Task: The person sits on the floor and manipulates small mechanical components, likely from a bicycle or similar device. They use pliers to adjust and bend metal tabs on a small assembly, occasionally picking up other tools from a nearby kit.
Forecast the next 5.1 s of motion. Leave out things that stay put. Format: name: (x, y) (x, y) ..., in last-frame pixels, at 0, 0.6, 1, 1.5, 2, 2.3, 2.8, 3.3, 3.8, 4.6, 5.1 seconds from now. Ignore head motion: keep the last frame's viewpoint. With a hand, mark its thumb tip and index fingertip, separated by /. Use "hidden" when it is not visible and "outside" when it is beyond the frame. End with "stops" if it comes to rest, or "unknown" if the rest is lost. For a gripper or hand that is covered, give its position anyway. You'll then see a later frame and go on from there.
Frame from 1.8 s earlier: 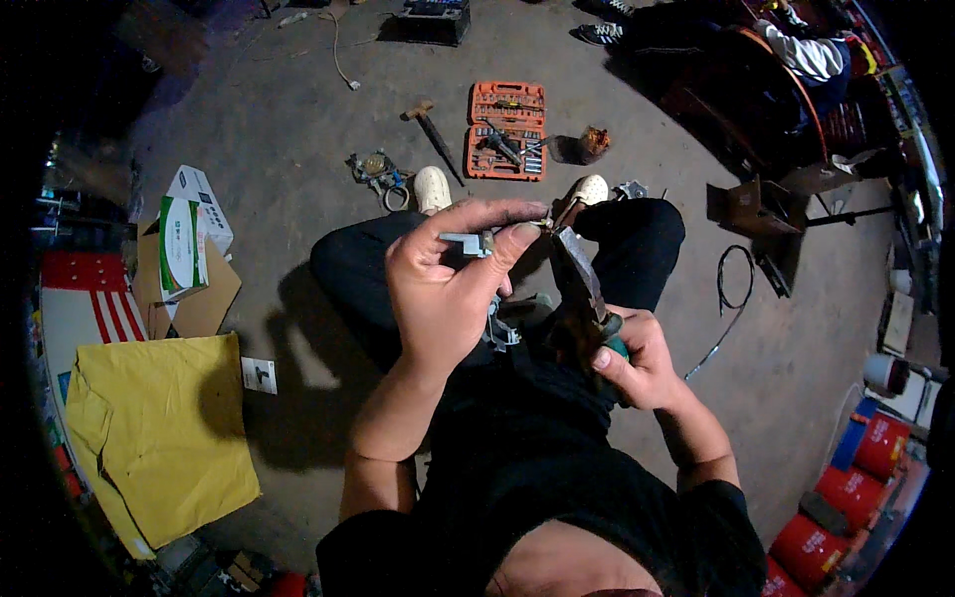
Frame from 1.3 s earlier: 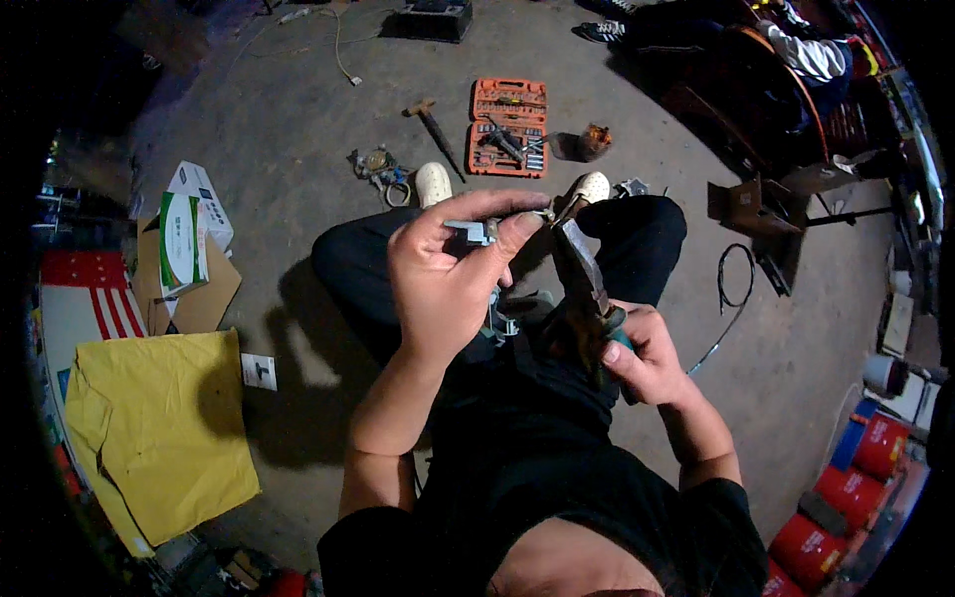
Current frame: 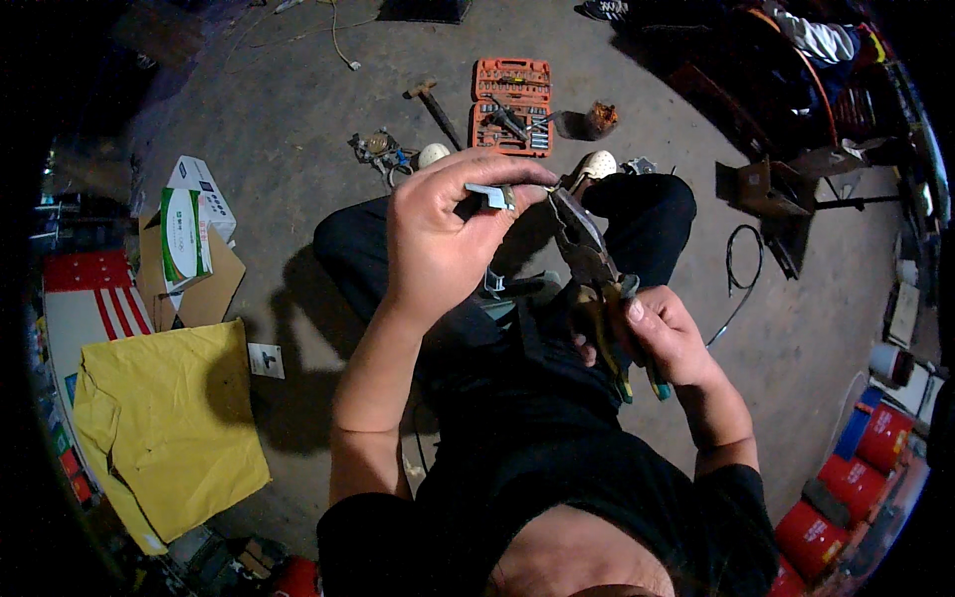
grey metal bracket assembly: (494, 206) (541, 219) (459, 138) (491, 231) (501, 235) (510, 210) (511, 200) (517, 201) (507, 200) (510, 208) (495, 198)
small metal piece with brass tab: (551, 188) (580, 187) (566, 180) (548, 173) (571, 192) (578, 190) (572, 185) (565, 181) (557, 190) (556, 191) (548, 194)
left hand: (532, 186)/(540, 174) (554, 189)/(558, 171) (484, 127)/(468, 125) (540, 170)/(539, 154) (553, 195)/(553, 176) (558, 193)/(562, 173) (555, 186)/(557, 170) (547, 183)/(553, 167) (545, 194)/(545, 183) stops
right hand: (631, 305)/(591, 345) (599, 309)/(612, 320) (592, 313)/(600, 295) (594, 318)/(600, 316) (590, 322)/(592, 313) (595, 318)/(598, 313) (601, 315)/(611, 324) (596, 305)/(612, 324) (579, 316)/(594, 311) (587, 315)/(593, 310) (584, 310)/(594, 301)

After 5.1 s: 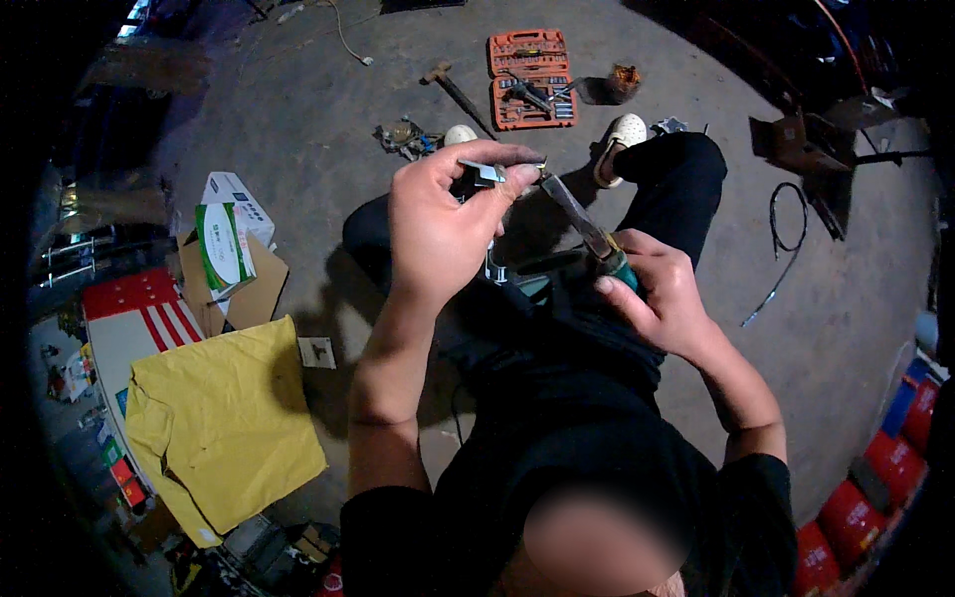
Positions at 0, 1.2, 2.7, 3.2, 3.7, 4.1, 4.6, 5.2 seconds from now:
grey metal bracket assembly: (485, 179) (500, 179) (490, 178) (491, 198) (497, 190) (497, 214) (511, 207) (508, 210)
left hand: (531, 169)/(529, 154) (534, 176)/(530, 163) (537, 166)/(544, 151) (526, 163)/(529, 148) (537, 173)/(541, 160) (538, 177)/(541, 159) (528, 184)/(534, 158) (530, 189)/(529, 161)
right hand: (599, 285)/(612, 274) (593, 281)/(606, 270) (615, 274)/(628, 317) (621, 272)/(634, 315) (639, 271)/(603, 298) (645, 269)/(640, 319) (597, 295)/(608, 301) (587, 293)/(604, 297)

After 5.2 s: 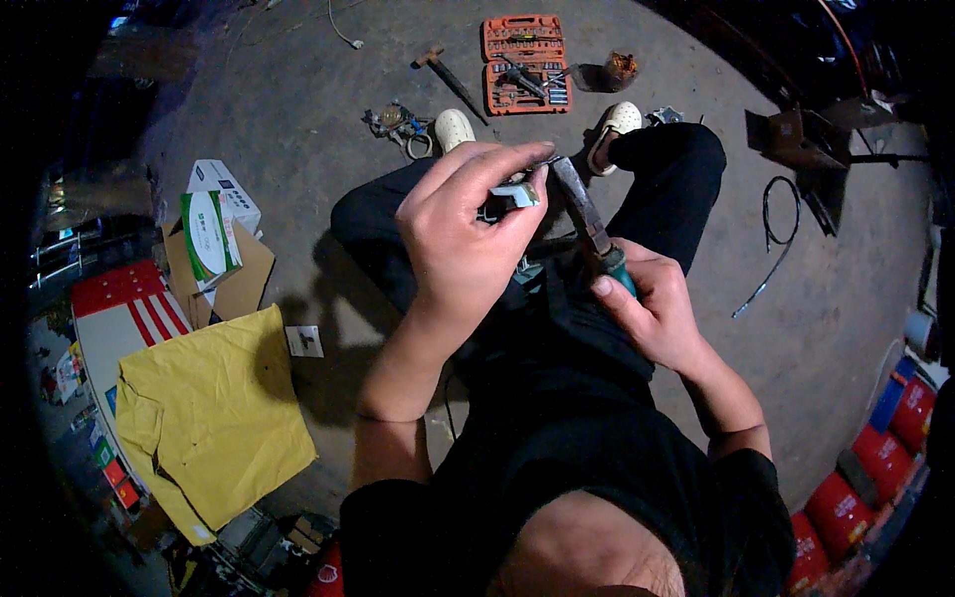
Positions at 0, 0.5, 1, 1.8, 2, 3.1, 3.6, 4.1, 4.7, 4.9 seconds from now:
grey metal bracket assembly: (512, 199) (497, 200) (495, 199) (483, 193) (483, 208) (483, 198) (495, 198) (506, 198) (458, 203) (462, 208)
small metal piece with brass tab: (549, 160) (544, 160) (547, 158) (545, 151) (541, 151) (541, 168) (541, 169) (528, 157) (515, 144) (523, 150)
left hand: (535, 177)/(536, 148) (531, 170)/(531, 143) (527, 167)/(530, 142) (529, 167)/(526, 143) (530, 159)/(529, 138) (529, 174)/(530, 146) (524, 174)/(534, 150) (529, 180)/(544, 157) (509, 154)/(513, 135) (517, 160)/(521, 141)
right hand: (590, 287)/(606, 290) (597, 286)/(615, 306) (606, 287)/(627, 311) (599, 295)/(625, 313) (598, 299)/(625, 316) (587, 302)/(610, 276) (586, 298)/(606, 272) (590, 295)/(614, 274) (595, 291)/(611, 272) (590, 292)/(604, 274)

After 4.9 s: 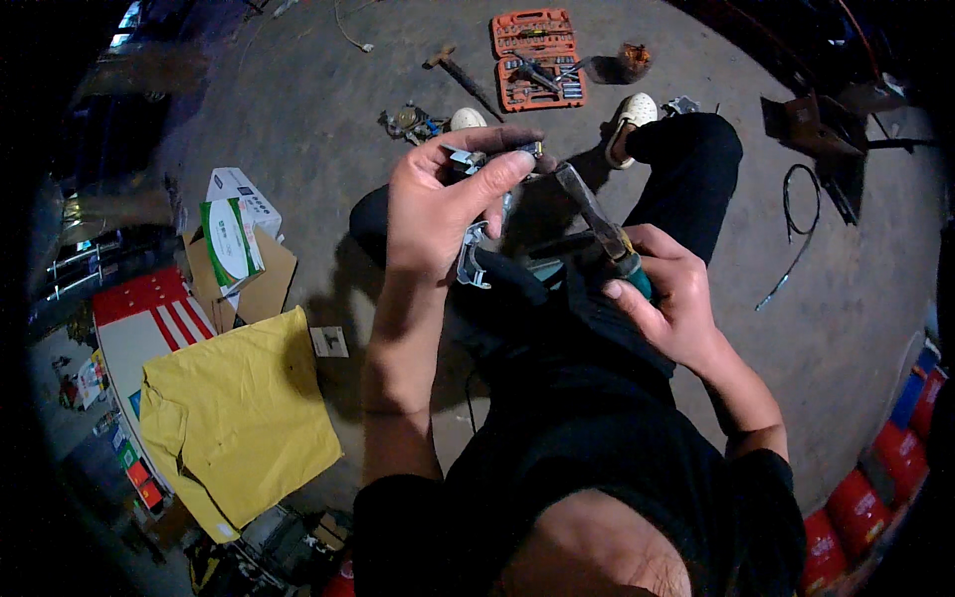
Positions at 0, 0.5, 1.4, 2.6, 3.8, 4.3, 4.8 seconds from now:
pliers with green and yellow handles: (622, 254) (652, 166) (650, 147) (625, 184) (621, 193) (610, 180) (628, 152)
grey metal bracket assembly: (472, 212) (500, 232) (502, 245) (493, 218) (551, 182) (541, 193) (535, 201)
small metal piece with brass tab: (530, 151) (558, 176) (575, 190) (531, 159) hidden hidden hidden
left hand: (524, 161)/(528, 141) (550, 185)/(549, 158) (555, 199)/(554, 175) (523, 171)/(519, 156) (516, 153)/(551, 141) (509, 156)/(542, 137) (516, 170)/(534, 148)
right hand: (604, 292)/(619, 272) (592, 245)/(596, 232) (597, 206)/(586, 198) (660, 238)/(639, 264) (617, 209)/(600, 235) (579, 231)/(576, 231) (573, 207)/(583, 197)

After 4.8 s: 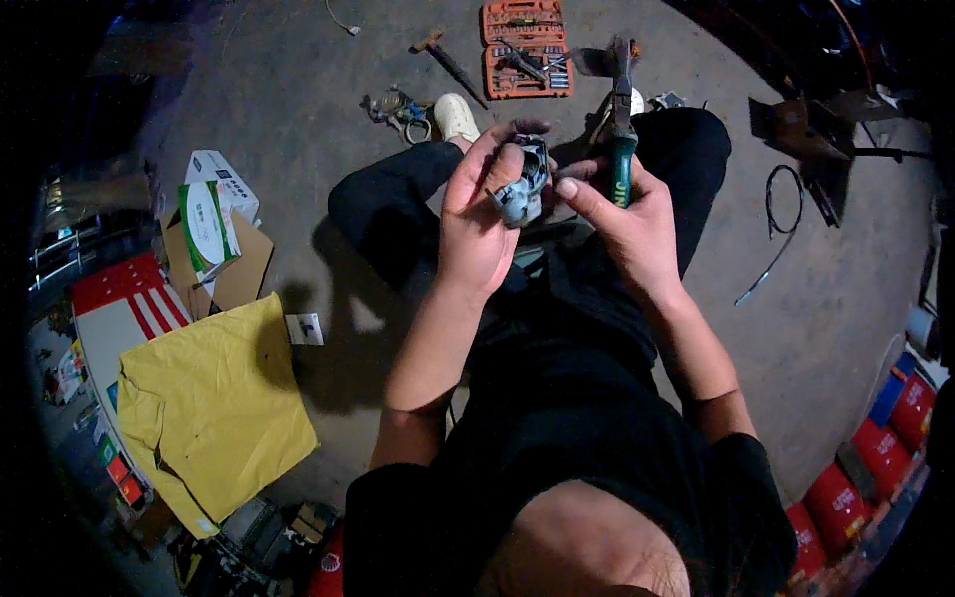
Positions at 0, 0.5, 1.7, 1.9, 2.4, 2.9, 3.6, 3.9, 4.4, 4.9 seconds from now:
pliers with green and yellow handles: (621, 137) (635, 138) (618, 134) (605, 129) (609, 129) (597, 212) (581, 226) (586, 234) (599, 237) (579, 234)
grey metal bracket assembly: (524, 182) (531, 187) (545, 179) (540, 177) (535, 180) (456, 150) (485, 196) (492, 206) (472, 166) (457, 154)
left hand: (506, 149)/(525, 128) (522, 149)/(550, 144) (545, 156)/(560, 151) (544, 162)/(553, 154) (531, 153)/(528, 171) (417, 116)/(476, 141) (487, 170)/(490, 120) (497, 184)/(497, 129) (445, 135)/(459, 116) (428, 114)/(487, 127)
right hand: (563, 190)/(572, 181) (570, 191)/(579, 184) (574, 171)/(576, 178) (567, 170)/(573, 186) (572, 163)/(576, 178) (577, 272)/(589, 255) (583, 290)/(591, 258) (588, 296)/(598, 270) (596, 291)/(615, 278) (573, 298)/(609, 292)

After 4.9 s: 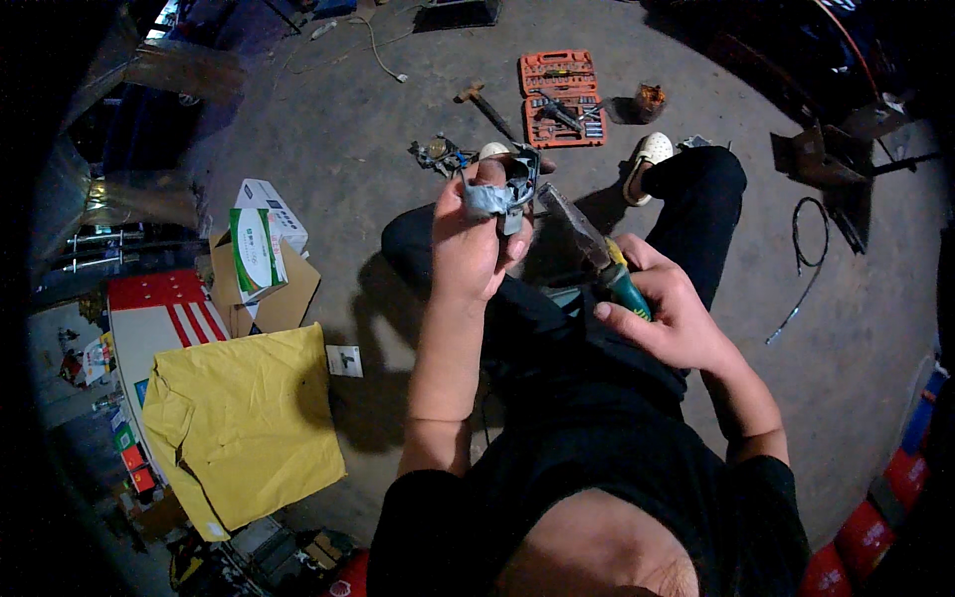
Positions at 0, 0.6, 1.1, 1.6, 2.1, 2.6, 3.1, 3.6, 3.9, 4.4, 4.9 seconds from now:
pliers with green and yellow handles: (609, 264) (600, 223) (588, 223) (590, 199) stops
grey metal bracket assembly: (504, 190) (486, 171) (432, 91) (422, 75) (420, 70) (489, 45) (479, 53) (578, 51) (602, 50) (443, 65) (392, 98)
left hand: (482, 156)/(529, 168) (471, 152)/(515, 164) (428, 89)/(444, 93) (418, 71)/(431, 71) (419, 70)/(432, 72) (484, 46)/(492, 48) (472, 50)/(482, 57) (568, 55)/(578, 59) (588, 49)/(606, 60) (440, 64)/(454, 69) (390, 100)/(399, 97)
right hand: (602, 314)/(634, 311) (593, 261)/(603, 270) (575, 236)/(585, 243) (590, 226)/(597, 213) (627, 21)/(633, 20) unknown

